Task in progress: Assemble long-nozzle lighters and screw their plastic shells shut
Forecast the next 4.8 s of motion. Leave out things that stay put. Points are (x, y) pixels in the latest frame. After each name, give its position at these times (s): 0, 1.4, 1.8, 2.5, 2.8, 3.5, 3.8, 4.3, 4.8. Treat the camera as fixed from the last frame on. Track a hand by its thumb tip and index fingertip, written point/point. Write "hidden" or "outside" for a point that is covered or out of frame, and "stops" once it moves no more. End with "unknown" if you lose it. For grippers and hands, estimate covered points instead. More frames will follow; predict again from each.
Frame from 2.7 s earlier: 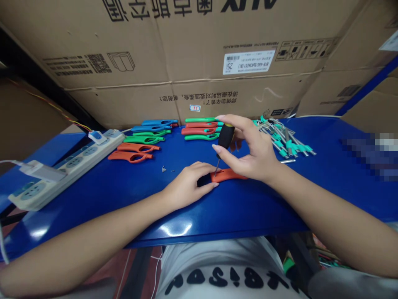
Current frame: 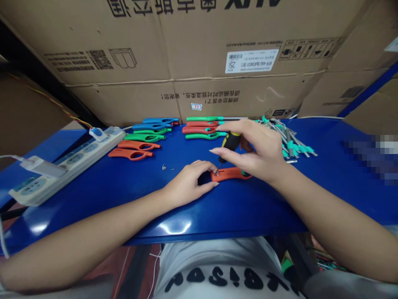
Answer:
black and yellow screwdriver: (228, 147) (221, 147) (221, 147) (228, 152) (228, 148) (219, 148) (222, 150) (224, 145) (225, 146)
right hand: (215, 152)/(211, 130) (225, 143)/(205, 124) (226, 146)/(204, 127) (222, 150)/(213, 134) (216, 158)/(213, 134) (228, 139)/(206, 130) (226, 144)/(205, 128) (230, 134)/(210, 119) (223, 143)/(212, 129)

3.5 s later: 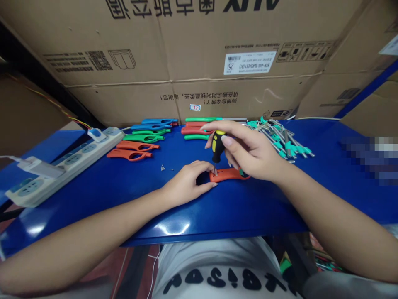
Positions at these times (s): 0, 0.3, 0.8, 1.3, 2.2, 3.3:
right hand: (225, 140)/(204, 131) (224, 145)/(204, 129) (228, 135)/(208, 120) (221, 144)/(210, 130) (217, 146)/(213, 132) (209, 155)/(202, 146)

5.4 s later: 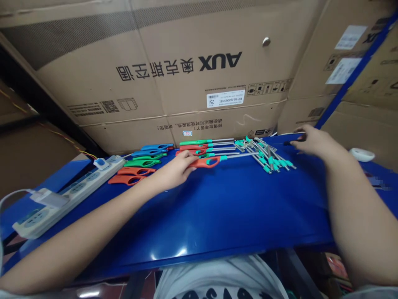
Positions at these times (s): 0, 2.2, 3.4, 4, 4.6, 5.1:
black and yellow screwdriver: (297, 140) (292, 158) (284, 156) stops
orange long-nozzle lighter: (210, 162) (197, 139) stops
blue lighter shell half: (148, 154) (155, 148) (208, 184) (215, 196) (216, 194) (210, 192)
metal nozzle with wires: hidden hidden hidden hidden (272, 151) (266, 136)
left hand: (196, 166)/(201, 163) (156, 152)/(152, 151) (196, 188)/(197, 178) (200, 186)/(201, 179) (205, 202)/(206, 193) (199, 199)/(200, 191)
right hand: (289, 141)/(295, 136) (279, 147)/(285, 145) (224, 169)/(226, 171) (225, 189)/(240, 186) (266, 153)/(274, 156) (266, 142)/(268, 141)

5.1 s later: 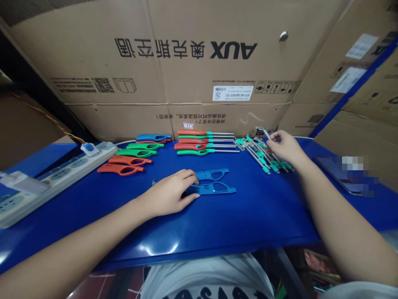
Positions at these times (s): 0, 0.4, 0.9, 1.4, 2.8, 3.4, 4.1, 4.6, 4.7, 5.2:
metal nozzle with wires: (269, 137) (236, 147) (223, 169) (221, 173) (221, 184) (221, 184) (222, 185) stops
left hand: (197, 195)/(199, 187) (193, 191)/(194, 182) (206, 191)/(210, 178) (203, 187)/(207, 186) (197, 184)/(200, 186) stops
right hand: (268, 143)/(270, 142) (237, 156)/(232, 150) (225, 173)/(218, 168) (223, 179)/(217, 173) (226, 184)/(226, 185) (225, 183)/(225, 186) (226, 184)/(226, 188) (227, 186)/(227, 188) stops

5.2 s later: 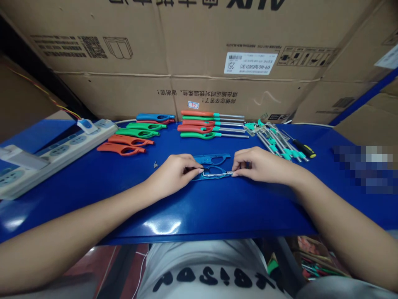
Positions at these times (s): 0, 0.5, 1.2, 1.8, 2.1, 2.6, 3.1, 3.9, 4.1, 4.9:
metal nozzle with wires: (229, 173) (229, 173) (225, 174) (219, 175) (219, 176) (218, 177) (218, 176) (217, 175) stops
left hand: (202, 170)/(206, 172) (201, 170)/(207, 171) (202, 170)/(206, 170) (202, 170)/(207, 170) (204, 172)/(208, 172) (205, 173)/(207, 172) (203, 180)/(203, 172) stops
right hand: (234, 174)/(235, 176) (233, 174)/(236, 176) (223, 179)/(221, 174) (220, 179)/(222, 176) (220, 181)/(227, 176) (219, 183)/(227, 178) (219, 183)/(227, 178) (219, 177)/(222, 176) stops

